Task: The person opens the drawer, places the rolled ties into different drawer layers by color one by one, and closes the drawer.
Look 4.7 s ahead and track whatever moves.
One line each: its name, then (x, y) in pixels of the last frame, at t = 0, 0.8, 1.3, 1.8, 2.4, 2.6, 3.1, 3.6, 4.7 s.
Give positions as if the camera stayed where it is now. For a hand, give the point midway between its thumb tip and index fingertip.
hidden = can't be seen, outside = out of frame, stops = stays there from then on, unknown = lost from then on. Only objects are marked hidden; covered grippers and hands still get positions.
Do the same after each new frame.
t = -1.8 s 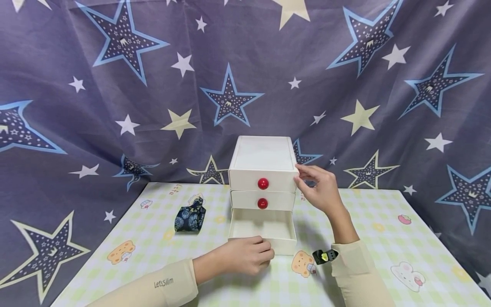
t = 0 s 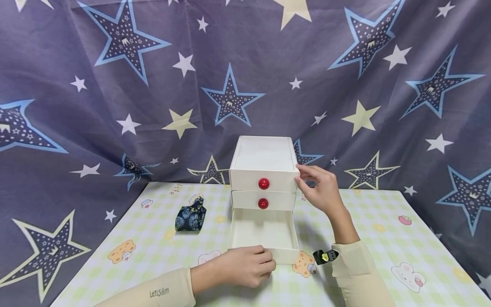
left hand: (260, 266) (260, 272) (260, 277) (260, 278) (260, 278) (260, 275) (248, 255) (226, 237) (194, 223)

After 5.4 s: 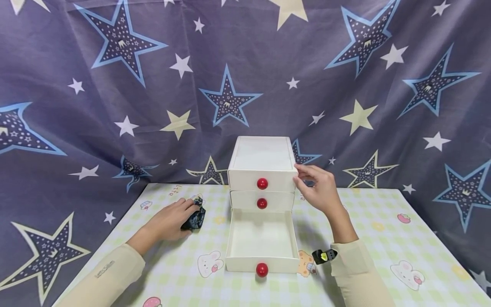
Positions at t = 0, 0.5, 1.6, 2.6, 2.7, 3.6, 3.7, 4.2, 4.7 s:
rolled dark blue patterned tie: (194, 218) (195, 214) (191, 205) (198, 198) (201, 198) (224, 208) (227, 210) (241, 219) (253, 226)
left hand: (191, 219) (191, 213) (187, 203) (195, 196) (197, 197) (219, 205) (221, 205) (235, 213) (246, 222)

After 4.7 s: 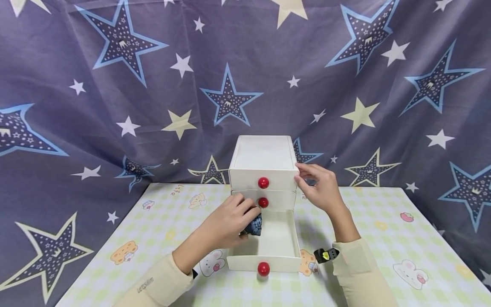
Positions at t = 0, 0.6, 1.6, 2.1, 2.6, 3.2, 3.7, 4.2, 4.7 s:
rolled dark blue patterned tie: (253, 224) (263, 229) (270, 234) (271, 233) (270, 235) (264, 232) stops
left hand: (247, 221) (257, 228) (263, 230) (267, 235) (268, 234) (267, 232) (271, 240) (272, 256) (273, 271)

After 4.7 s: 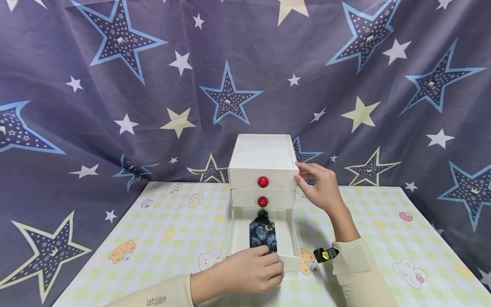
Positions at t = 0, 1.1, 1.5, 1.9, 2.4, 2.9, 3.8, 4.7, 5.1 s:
white drawer with red knob: (264, 241) (264, 241) (263, 240) (263, 240) (263, 239) (264, 236) (263, 232) (262, 228) (262, 227)
rolled dark blue patterned tie: (262, 233) (262, 233) (262, 233) (262, 233) (262, 233) (264, 231) (263, 223) stops
left hand: (273, 271) (261, 279) (260, 276) (260, 276) (260, 274) (262, 270) (260, 257) (259, 250) (259, 248)

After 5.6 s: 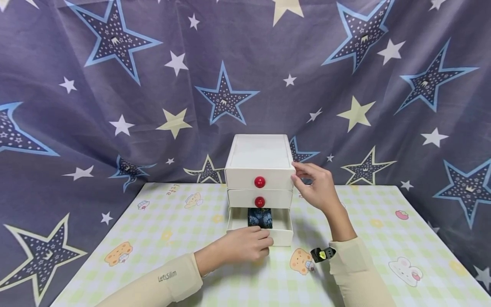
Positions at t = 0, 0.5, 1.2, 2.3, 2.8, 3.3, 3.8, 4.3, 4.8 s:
white drawer with red knob: (260, 227) (260, 225) (260, 222) (259, 220) stops
left hand: (257, 245) (256, 242) (256, 237) (255, 230) (254, 227) (255, 226) stops

